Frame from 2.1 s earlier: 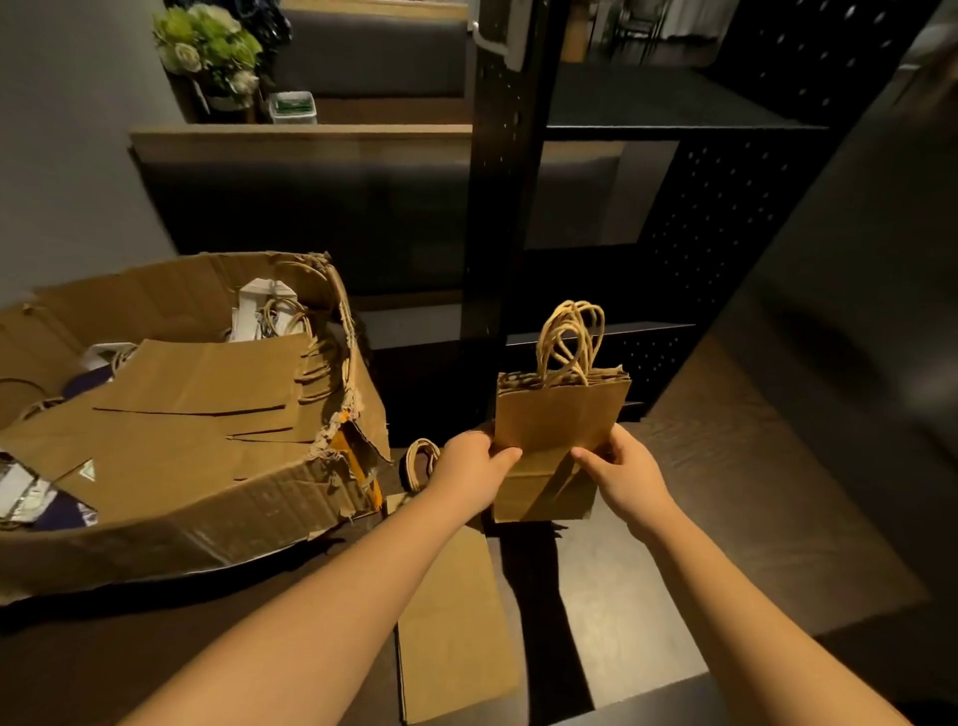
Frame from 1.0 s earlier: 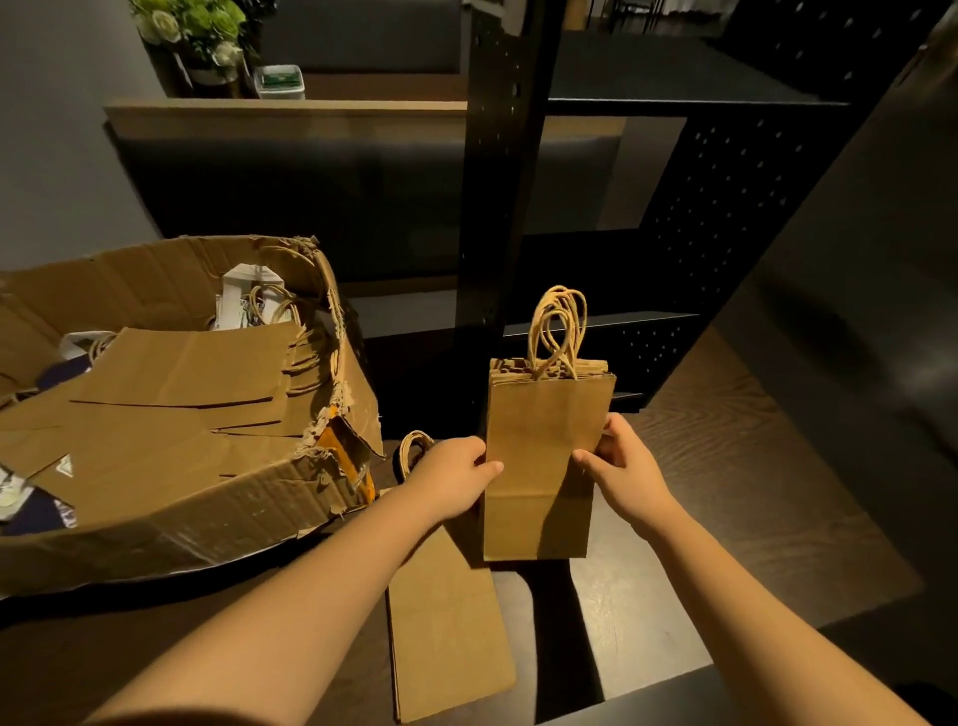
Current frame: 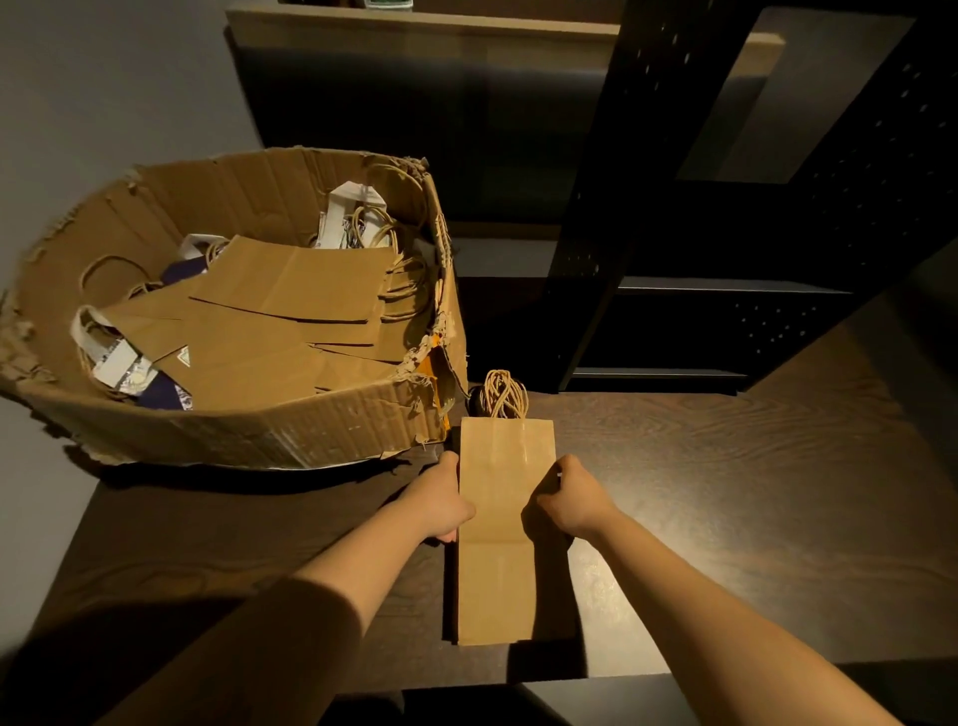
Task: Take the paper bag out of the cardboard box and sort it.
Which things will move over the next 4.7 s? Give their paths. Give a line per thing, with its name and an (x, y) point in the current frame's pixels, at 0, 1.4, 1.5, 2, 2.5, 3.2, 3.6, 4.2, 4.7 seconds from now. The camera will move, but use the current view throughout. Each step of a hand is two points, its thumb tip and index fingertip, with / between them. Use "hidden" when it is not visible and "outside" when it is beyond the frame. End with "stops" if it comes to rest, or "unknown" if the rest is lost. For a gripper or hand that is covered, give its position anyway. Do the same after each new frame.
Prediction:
bundle of plain brown paper bags: (509, 524) (510, 497) stops
bundle of plain brown paper bags: (277, 307) (277, 307) (277, 307) (277, 307) (277, 307) (265, 304) (248, 309) (238, 315) (170, 309)
left hand: (466, 510)/(464, 475) (465, 468)/(468, 470) (467, 453)/(474, 462) (391, 324)/(399, 327) (238, 280)/(258, 286) (197, 295)/(196, 306) (186, 298)/(203, 285) (164, 305)/(181, 296) (112, 284)/(117, 253)
right hand: (540, 495)/(552, 471) (556, 450)/(551, 447) (559, 427)/(556, 432) (463, 300)/(456, 299) (318, 285)/(312, 288) (289, 320)/(305, 319) (329, 317)/(320, 279) (338, 318)/(336, 296) (326, 193)/(309, 189)

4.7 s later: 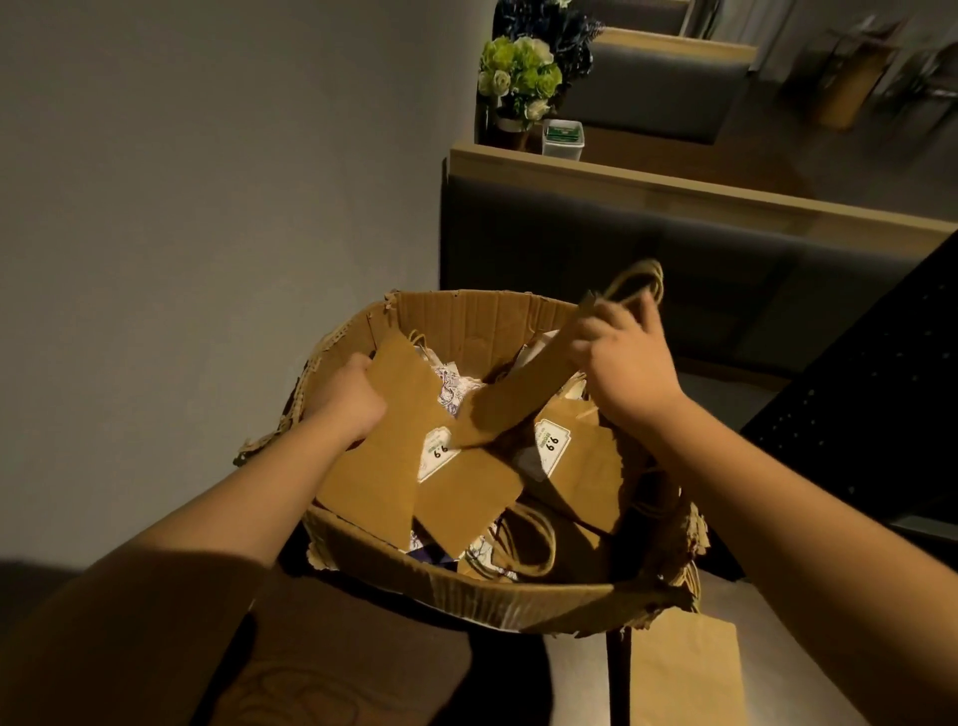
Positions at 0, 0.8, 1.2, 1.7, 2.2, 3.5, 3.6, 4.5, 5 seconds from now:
bundle of plain brown paper bags: (412, 434) (503, 388) (486, 384) (453, 387) (402, 377) (603, 372) (648, 349) outside outside
left hand: (365, 398)/(369, 366) (473, 343)/(481, 343) (470, 367)/(460, 362) (431, 370)/(435, 366) (382, 348)/(344, 324) (574, 331)/(558, 299) (607, 308)/(592, 277) (924, 630)/(921, 613) (931, 718)/(923, 647)
right hand: (584, 363)/(563, 352) (571, 331)/(544, 317) (565, 330)/(533, 313) (551, 354)/(572, 316) (471, 495)/(497, 478) (683, 279)/(664, 306) (717, 271)/(739, 264) outside outside

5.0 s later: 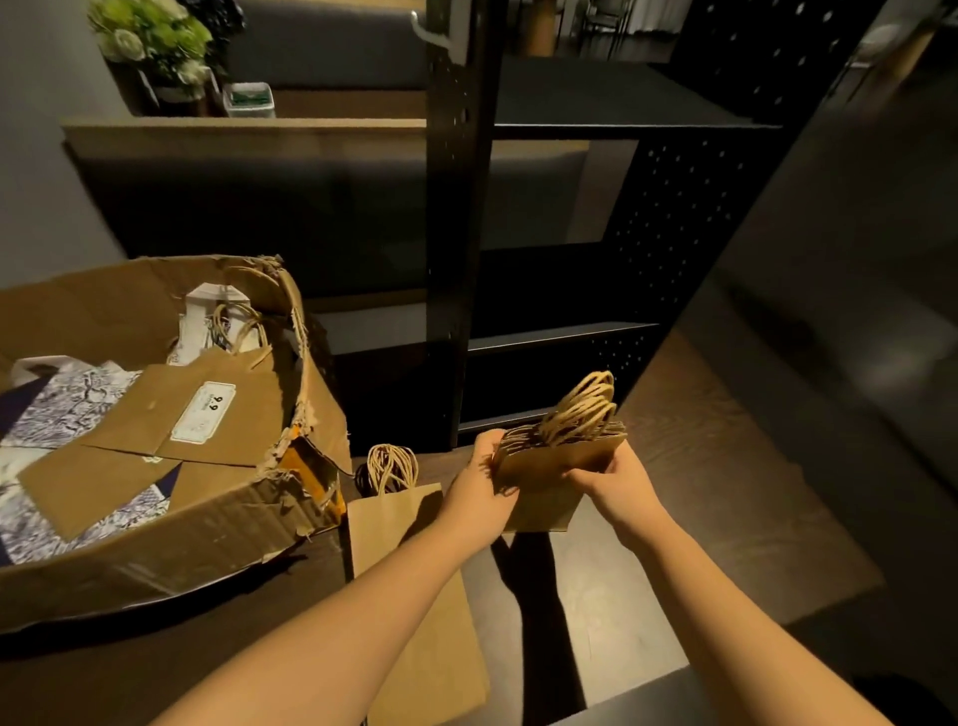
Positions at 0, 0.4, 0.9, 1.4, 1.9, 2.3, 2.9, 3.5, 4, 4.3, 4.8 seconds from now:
bundle of plain brown paper bags: (551, 476) (550, 471) (525, 490) (425, 593) (412, 602) (413, 602) (417, 574) stops
bundle of brown paper bags with 9.9 labels: (180, 427) (180, 427) (180, 427) (180, 427) (180, 427) (180, 427) (180, 427) (180, 427) (145, 429) (176, 431) (148, 422)
left hand: (524, 475)/(512, 429) (521, 469)/(507, 442) (486, 467)/(478, 482) (386, 573)/(375, 553) (372, 579)/(350, 561) (359, 534)/(348, 535) (380, 523)/(378, 533) (172, 384)/(184, 387) (69, 427)/(55, 437) (84, 440)/(71, 456) (41, 373)/(96, 433)
right hand: (560, 468)/(574, 430) (569, 453)/(575, 427) (552, 450)/(548, 429) (441, 538)/(446, 522) (428, 546)/(444, 527) (448, 493)/(436, 522) (438, 484)/(432, 495) (208, 370)/(191, 379) (175, 441)/(190, 404) (223, 479)/(220, 407) (205, 416)/(162, 418)

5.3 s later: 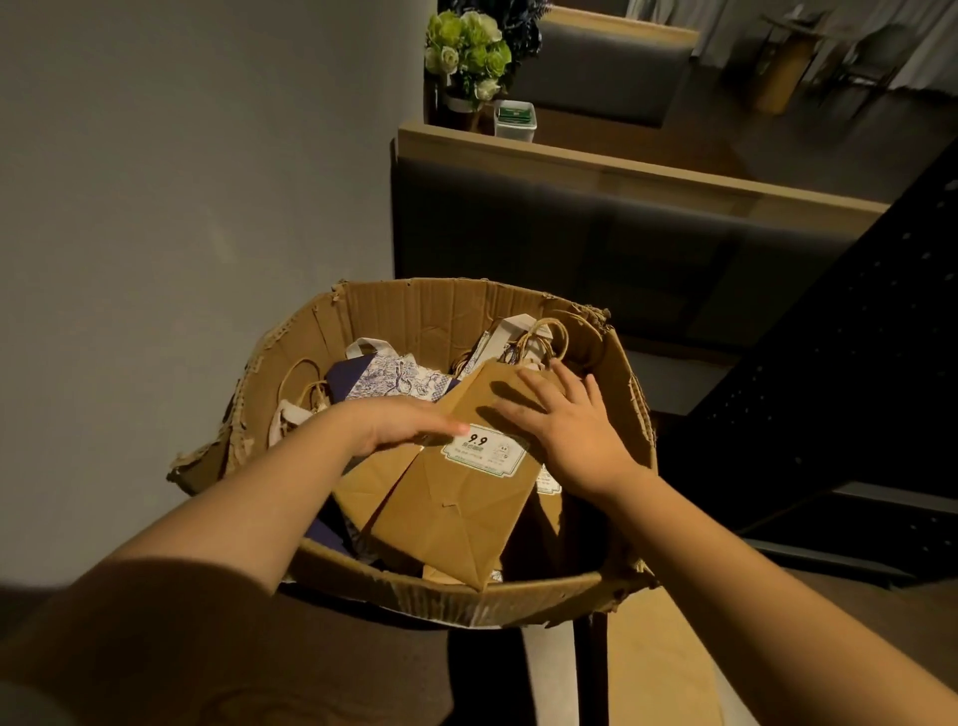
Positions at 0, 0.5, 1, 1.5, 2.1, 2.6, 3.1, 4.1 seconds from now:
bundle of brown paper bags with 9.9 labels: (467, 472) (443, 462) (454, 444) (480, 432) (564, 367) (812, 404) (942, 595) (878, 655)
left hand: (476, 440)/(462, 440) (402, 442)/(415, 431) (403, 421)/(408, 424) (431, 418)/(438, 408) (528, 384)/(517, 329) (750, 396)/(726, 336) (884, 580)/(869, 559) (818, 618)/(802, 619)
right hand: (521, 436)/(489, 391) (548, 458)/(569, 448) (547, 424)/(564, 403) (531, 425)/(526, 392) (602, 364)/(600, 344) (832, 401)/(857, 375) outside (942, 675)/(934, 644)

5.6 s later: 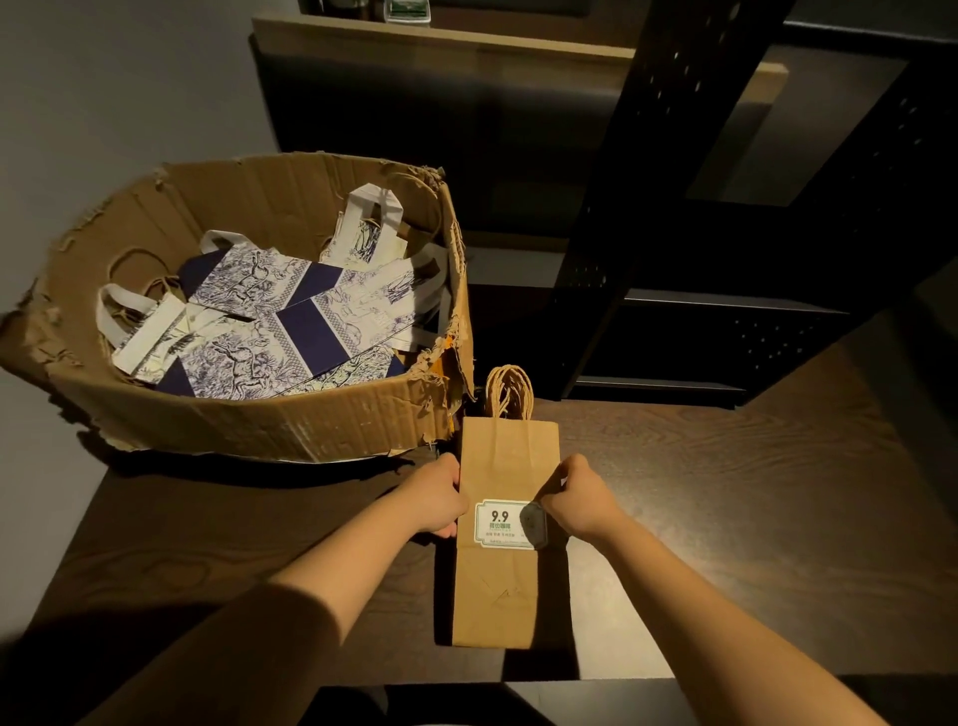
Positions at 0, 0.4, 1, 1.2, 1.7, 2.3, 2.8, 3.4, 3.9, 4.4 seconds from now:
bundle of brown paper bags with 9.9 labels: (509, 527) (505, 528) (498, 488) stops
bundle of navy and white patterned bags: (307, 332) (307, 332) (307, 332) (307, 332) (307, 332) (307, 332) (314, 335) (241, 262) (241, 252) (249, 207)
left hand: (463, 501)/(463, 490) (462, 505)/(451, 497) (449, 489)/(448, 501) (459, 480)/(458, 487) (392, 359)/(400, 369) (250, 263)/(266, 271) (299, 316)/(286, 311) (192, 239)/(205, 228) (202, 232)/(213, 216) (187, 132)/(213, 117)
right hand: (544, 498)/(556, 475) (541, 488)/(550, 476) (553, 465)/(570, 445) (548, 436)/(545, 436) (453, 320)/(445, 319) (338, 282)/(355, 288) (335, 293)/(338, 290) (341, 303)/(357, 271) (389, 273)/(389, 265) (324, 200)/(312, 205)

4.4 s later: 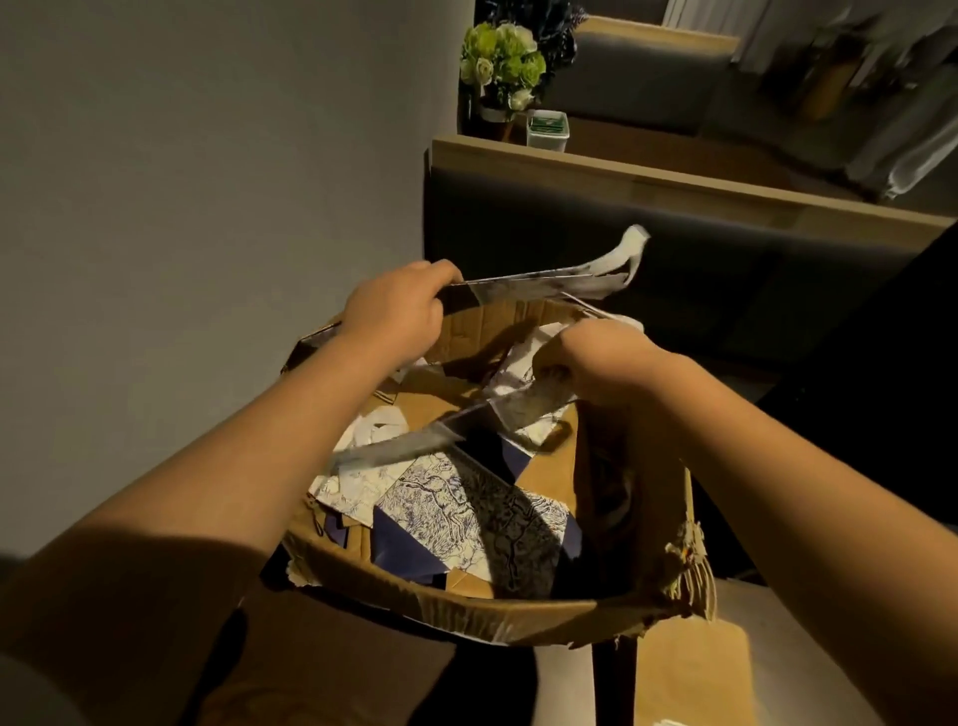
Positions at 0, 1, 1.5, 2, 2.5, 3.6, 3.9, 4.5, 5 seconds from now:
bundle of navy and white patterned bags: (472, 359) (434, 379) (439, 397) (490, 386) (577, 325) (612, 301) (555, 332) (561, 336) (560, 347)
left hand: (438, 290)/(459, 275) (409, 360)/(409, 349) (407, 371)/(403, 364) (388, 334)/(385, 320) (468, 351)/(464, 325) (454, 290)/(444, 274) (493, 293)/(487, 277) (469, 304)/(479, 282) (467, 287)/(467, 269)
right hand: (548, 363)/(528, 361) (480, 461)/(516, 480) (491, 450)/(537, 457) (550, 437)/(547, 415) (634, 376)/(626, 330) (680, 342)/(667, 287) (598, 346)/(593, 316) (614, 359)/(609, 327) (616, 367)/(611, 334)

